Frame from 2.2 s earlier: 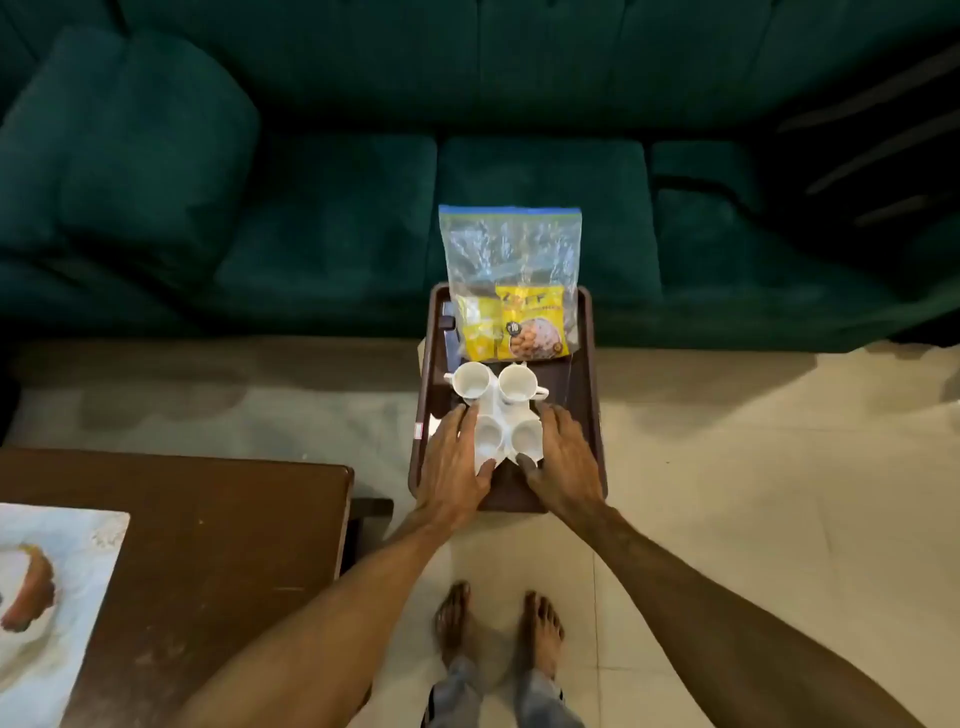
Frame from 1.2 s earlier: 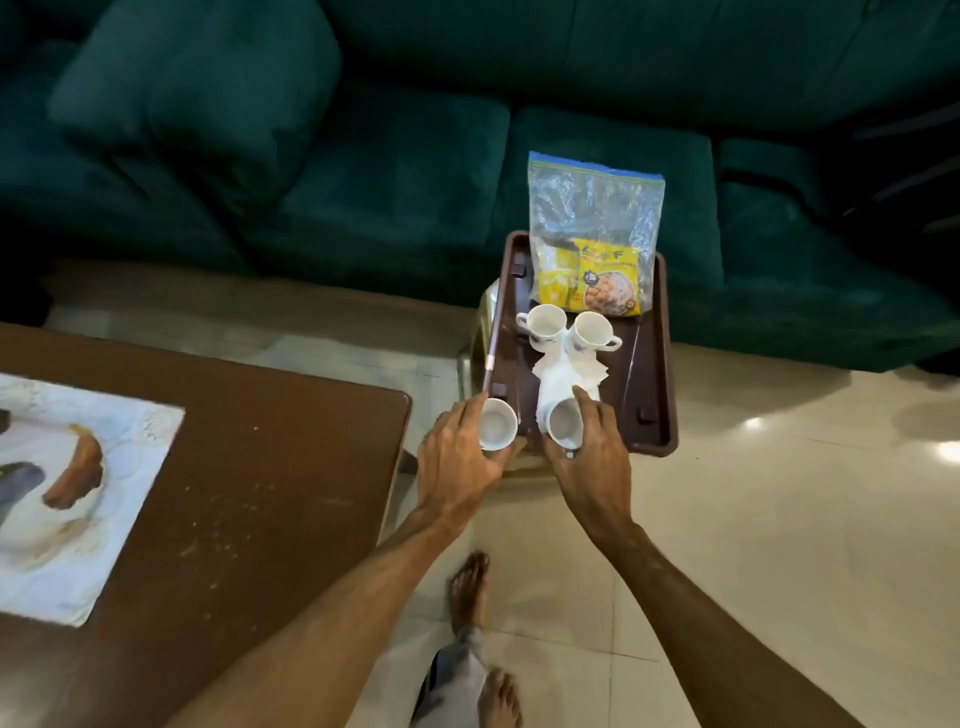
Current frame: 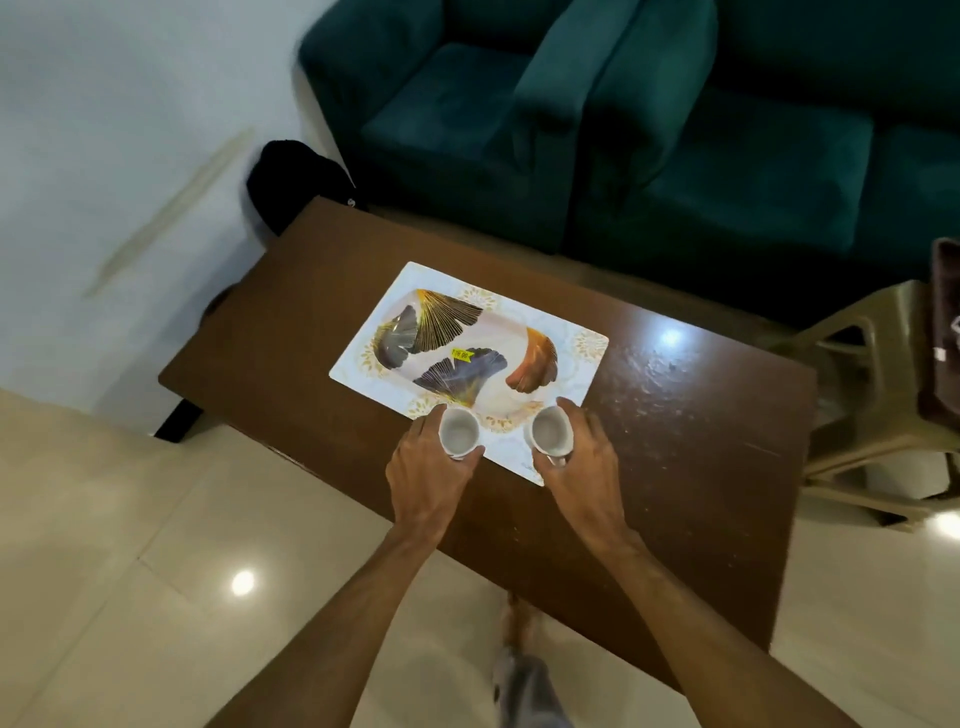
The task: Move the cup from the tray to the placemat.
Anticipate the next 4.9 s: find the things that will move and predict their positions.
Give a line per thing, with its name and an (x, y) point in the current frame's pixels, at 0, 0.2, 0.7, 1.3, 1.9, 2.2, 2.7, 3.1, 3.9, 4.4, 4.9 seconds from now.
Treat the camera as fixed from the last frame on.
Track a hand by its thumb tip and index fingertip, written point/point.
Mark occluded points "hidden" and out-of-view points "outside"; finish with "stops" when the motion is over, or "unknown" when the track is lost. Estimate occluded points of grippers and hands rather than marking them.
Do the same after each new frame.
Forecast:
small white cup: (459, 432) (435, 385) (432, 350) stops
small white cup: (550, 432) (508, 391) (473, 366) stops
small white cup: outside outside outside outside outside outside outside outside outside (686, 432) (456, 400)
small white cup: outside outside outside outside outside outside outside outside outside (792, 433) (567, 392)
left hand: (489, 452)/(449, 418) (459, 404)/(427, 372) (442, 363)/(431, 334) (470, 368)/(457, 318) outside/(955, 432) outside outside outside outside (712, 453)/(678, 396) (484, 414)/(442, 365)
right hand: (525, 454)/(556, 405) (487, 407)/(516, 363) (457, 383)/(475, 346) (499, 362)/(536, 332) outside outside outside outside outside (761, 458)/(797, 402) (537, 414)/(567, 363)

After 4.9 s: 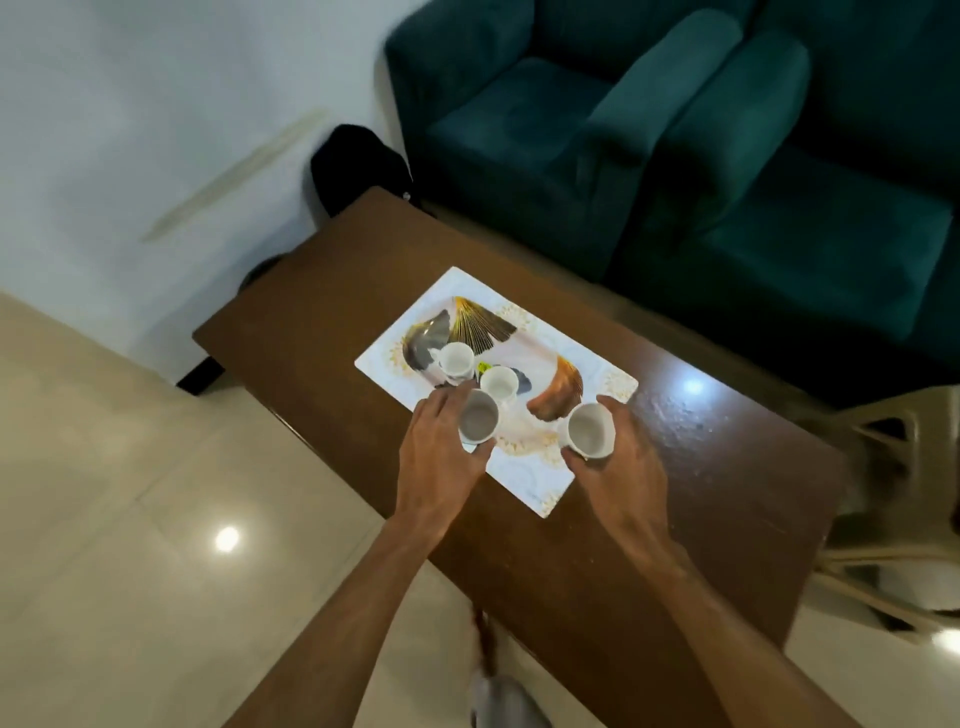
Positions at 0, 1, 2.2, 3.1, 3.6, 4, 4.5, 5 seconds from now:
small white cup: (477, 416) (483, 322) (479, 316) (479, 316) (480, 317) (493, 327) (490, 319) (487, 319)
small white cup: (590, 431) (521, 342) stops
left hand: (503, 435)/(470, 379) (488, 338)/(484, 304) (457, 385)/(455, 345) (449, 388)/(445, 335) (480, 338)/(485, 301) (479, 340)/(509, 313) (501, 332)/(493, 299) (493, 332)/(493, 302)
right hand: (555, 447)/(595, 402) (506, 356)/(529, 335) (469, 399)/(505, 377) (458, 391)/(517, 371) (501, 356)/(540, 326) (514, 354)/(523, 327) (503, 334)/(541, 329) (504, 350)/(541, 332)

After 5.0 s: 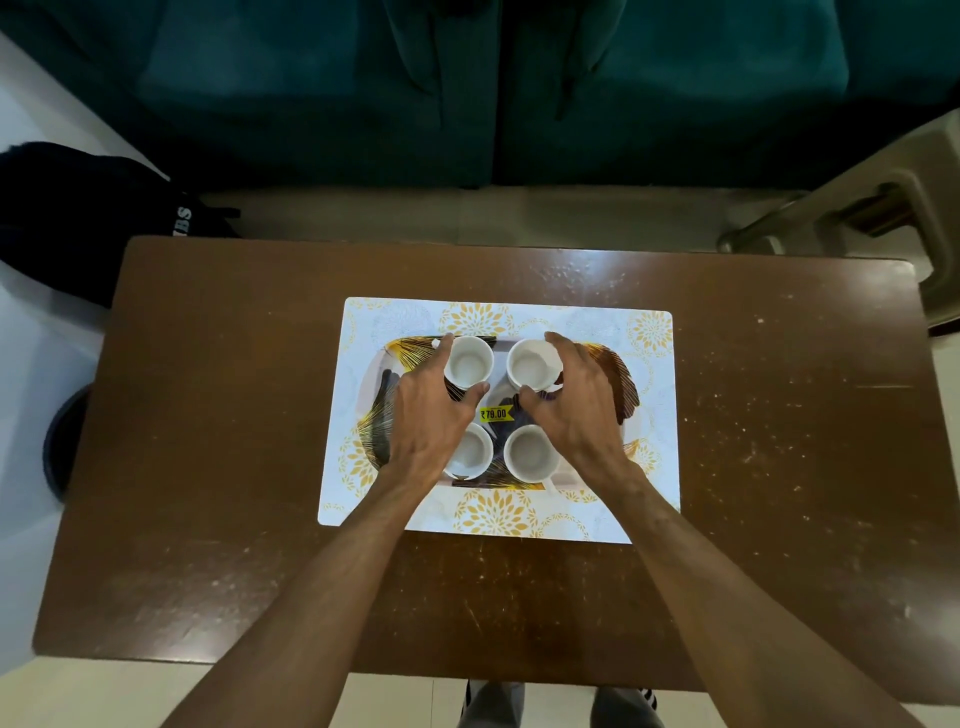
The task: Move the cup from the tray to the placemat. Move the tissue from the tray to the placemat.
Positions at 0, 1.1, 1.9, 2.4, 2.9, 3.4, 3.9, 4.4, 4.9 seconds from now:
left hand: (492, 377)/(458, 333) (497, 379)/(457, 350) (497, 381)/(462, 350) (458, 392)/(412, 358) (491, 483)/(456, 435) (489, 487)/(448, 436) (652, 515)/(588, 435) outside outside
right hand: (523, 392)/(549, 336) (515, 379)/(544, 348) (515, 381)/(545, 348) (570, 375)/(591, 346) (517, 479)/(532, 419) (518, 481)/(540, 417) (736, 495)/(782, 412) outside outside

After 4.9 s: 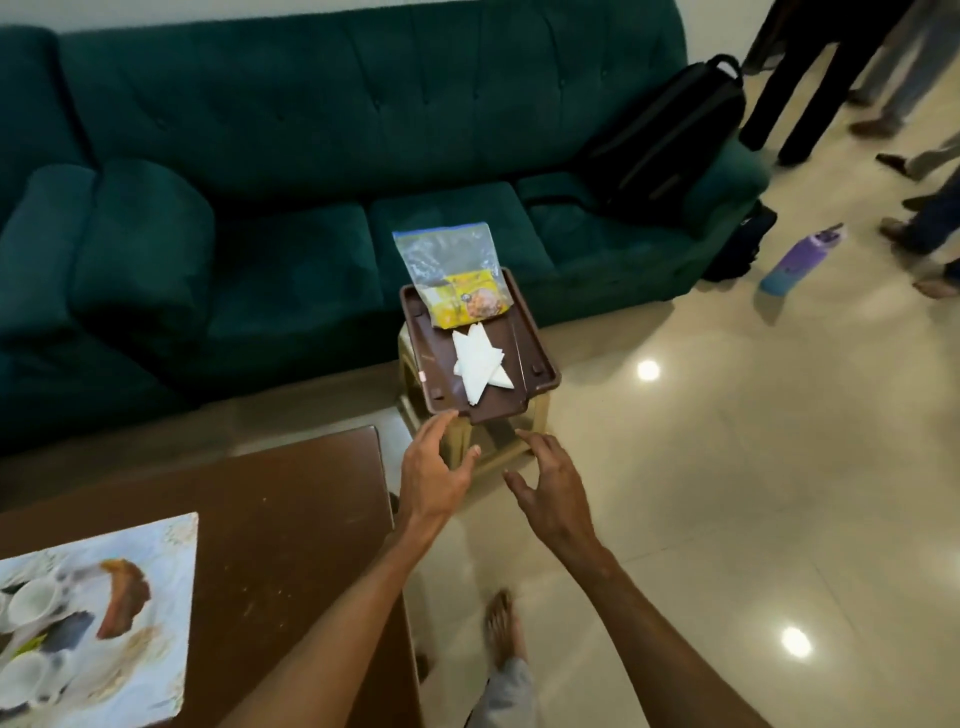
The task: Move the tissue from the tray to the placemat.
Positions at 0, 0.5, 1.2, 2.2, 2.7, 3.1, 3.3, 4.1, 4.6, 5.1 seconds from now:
folded white tissue: (477, 362) (477, 362) (474, 366) (351, 547) outside outside outside (184, 614) (182, 603) (183, 603)
folded white tissue: (497, 372) (497, 372) (493, 380) (393, 560) outside outside outside (77, 686) (72, 691) (69, 691)
left hand: (480, 453)/(455, 416) (478, 360)/(458, 348) (474, 360)/(462, 363) (336, 531)/(316, 522) outside outside outside (61, 692)/(62, 671) (57, 696)/(53, 677) (48, 698)/(50, 678)
right hand: (504, 478)/(516, 436) (497, 354)/(505, 339) (478, 356)/(482, 349) (364, 511)/(365, 503) (196, 727)/outside outside outside (173, 602)/(176, 593) (153, 600)/(173, 579) (162, 605)/(170, 586)

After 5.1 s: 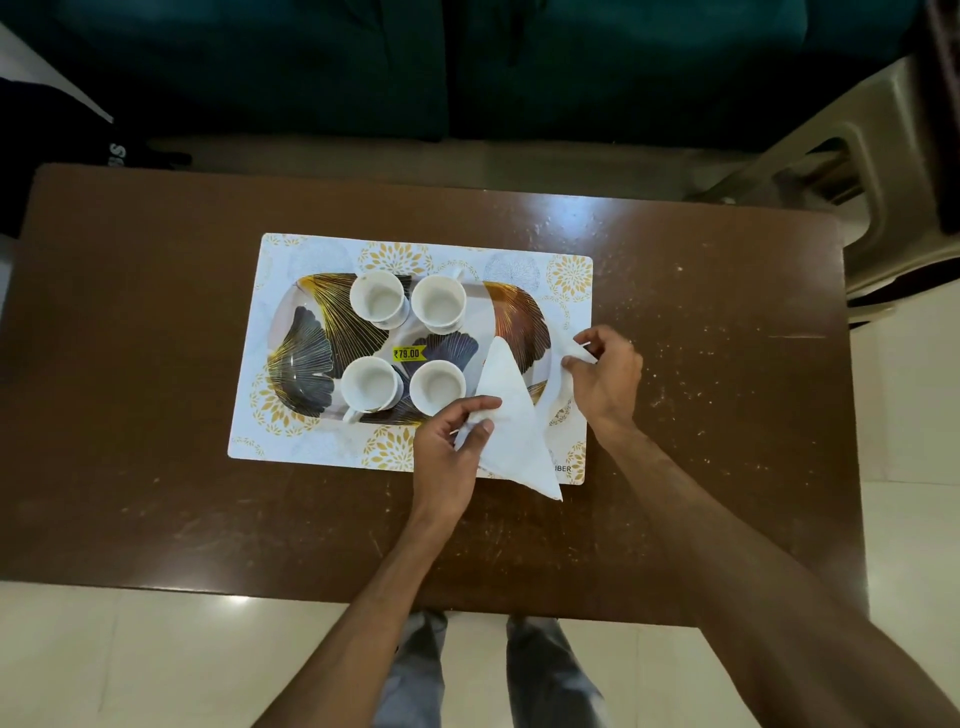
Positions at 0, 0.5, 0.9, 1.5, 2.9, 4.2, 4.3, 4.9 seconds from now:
folded white tissue: (511, 423) (500, 424) (397, 390) (230, 349) (265, 360) (248, 351) stops
left hand: (489, 423)/(496, 402) (475, 425)/(482, 400) (370, 398)/(335, 344) (197, 333)/(200, 306) (252, 340)/(260, 303) (378, 407)/(389, 372) (376, 411)/(386, 371) (452, 408)/(456, 359)
right hand: (567, 359)/(577, 341) (559, 351)/(578, 331) (417, 411)/(428, 390) (235, 378)/(247, 363) (247, 442)/(276, 389) (479, 439)/(496, 394) (494, 442)/(508, 394) (575, 441)/(596, 385)

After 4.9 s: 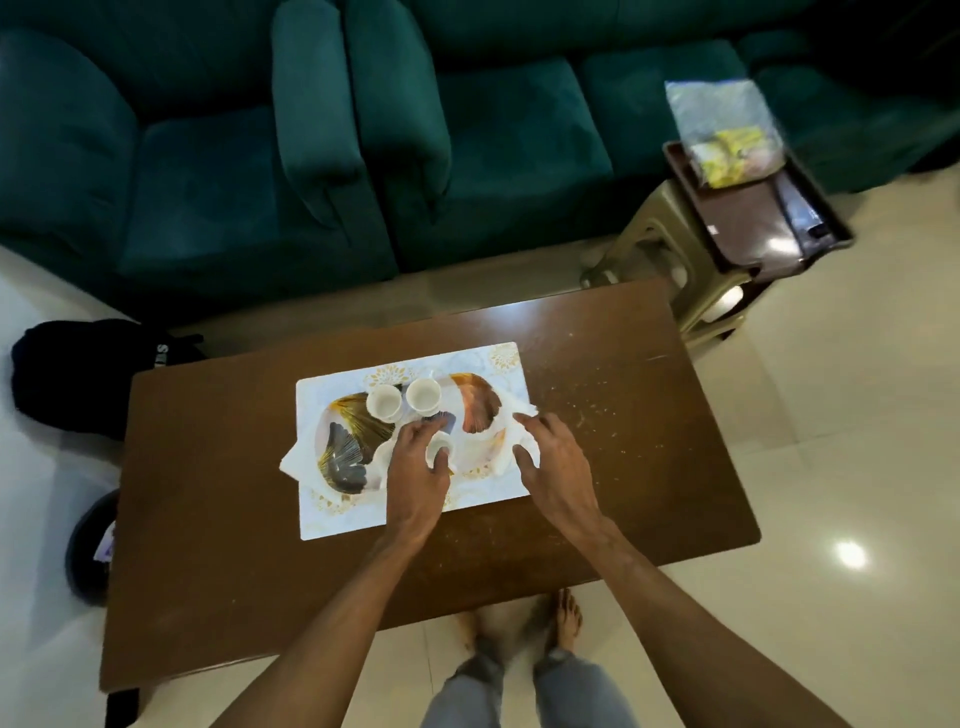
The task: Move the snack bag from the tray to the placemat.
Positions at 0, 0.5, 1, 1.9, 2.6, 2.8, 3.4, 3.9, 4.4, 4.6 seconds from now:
clear zip bag of yellow snack packets: (725, 134) (725, 134) (725, 134) (729, 126) (724, 146) (729, 158) (779, 309) (604, 413) (484, 460) (465, 481)
left hand: (447, 447)/(443, 421) (688, 404)/(683, 370) (896, 295)/(889, 257) (756, 130)/(728, 114) (747, 146)/(722, 138) (768, 163)/(747, 155) (895, 362)/(865, 359) (671, 482)/(630, 482) (486, 540)/(465, 542) (451, 551)/(426, 552)
right hand: (514, 446)/(518, 415) (779, 393)/(783, 356) outside (796, 118)/(795, 102) (782, 141)/(781, 125) (805, 152)/(802, 130) (941, 304)/(907, 267) (713, 417)/(698, 383) (554, 476)/(549, 462) (526, 506)/(520, 488)

